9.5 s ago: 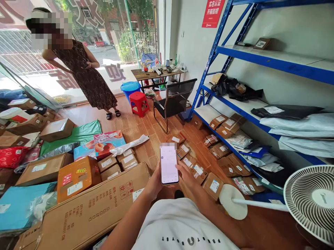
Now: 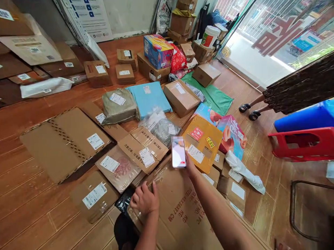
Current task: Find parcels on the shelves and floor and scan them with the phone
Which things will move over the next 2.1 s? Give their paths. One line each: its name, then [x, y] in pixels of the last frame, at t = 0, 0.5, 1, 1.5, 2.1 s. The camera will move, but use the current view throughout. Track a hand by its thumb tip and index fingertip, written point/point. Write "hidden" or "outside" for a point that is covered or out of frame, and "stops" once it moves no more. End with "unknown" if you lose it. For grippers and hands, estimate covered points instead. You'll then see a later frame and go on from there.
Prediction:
smartphone: [188, 163] [175, 125] stops

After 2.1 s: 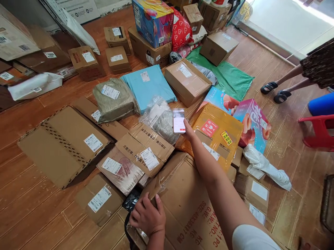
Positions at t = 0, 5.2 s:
left hand: [154, 194]/[146, 194] [180, 119]/[181, 117]

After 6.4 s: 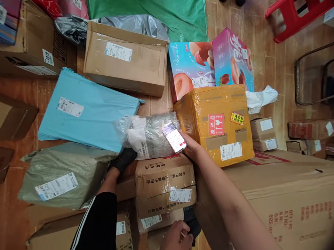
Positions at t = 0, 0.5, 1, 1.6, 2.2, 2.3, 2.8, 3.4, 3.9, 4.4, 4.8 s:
smartphone: [174, 137] [174, 139] [173, 138] [172, 136] [182, 134] [183, 141] [177, 147] [177, 146] [171, 137] [169, 134] [169, 134]
left hand: [193, 238]/[190, 235] [195, 237]/[193, 234] [192, 238]/[191, 234] [191, 237]/[191, 231] [155, 136]/[153, 132] [159, 127]/[156, 124] [164, 123]/[165, 121] [164, 121]/[165, 119] [164, 117]/[164, 118] stops
right hand: [179, 130]/[172, 131] [178, 131]/[172, 132] [178, 130]/[170, 132] [177, 128]/[169, 131] [193, 132]/[182, 129] [194, 138]/[184, 134] [185, 145]/[179, 141] [186, 143]/[180, 140] [179, 132]/[172, 132] [174, 129]/[169, 129] [175, 128]/[169, 128]

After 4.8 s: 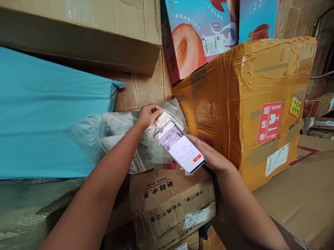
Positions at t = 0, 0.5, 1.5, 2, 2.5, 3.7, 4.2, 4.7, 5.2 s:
smartphone: [180, 147] [181, 148] [167, 149] stops
left hand: [163, 111]/[162, 112] [163, 111]/[162, 112] [163, 124]/[162, 125] [167, 121]/[164, 122] [165, 118]/[166, 116] [172, 121]/[171, 122] [171, 120]/[170, 115] [170, 122]/[165, 118] [167, 120]/[165, 120]
right hand: [195, 140]/[178, 136] [196, 141]/[180, 136] [174, 143]/[173, 141] [181, 133]/[181, 128] [174, 127]/[173, 118] [176, 121]/[163, 117] [169, 119]/[168, 119] [169, 114]/[168, 116] [167, 114]/[164, 116]

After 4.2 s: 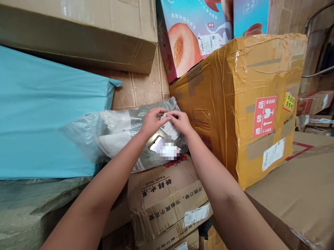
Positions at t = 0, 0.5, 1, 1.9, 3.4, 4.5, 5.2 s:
smartphone: [164, 147] [164, 147] [164, 147] [164, 147] [189, 160] [173, 148] [177, 148]
left hand: [168, 118]/[168, 112] [167, 120]/[163, 116] [165, 119]/[162, 118] [160, 123]/[164, 122] [158, 119]/[158, 114] [152, 117]/[154, 120] [153, 117]/[153, 117]
right hand: [166, 116]/[165, 117] [166, 112]/[165, 114] [164, 112]/[162, 114] [169, 116]/[169, 105] [207, 181]/[180, 143] [190, 131]/[172, 132] [196, 133]/[176, 133]

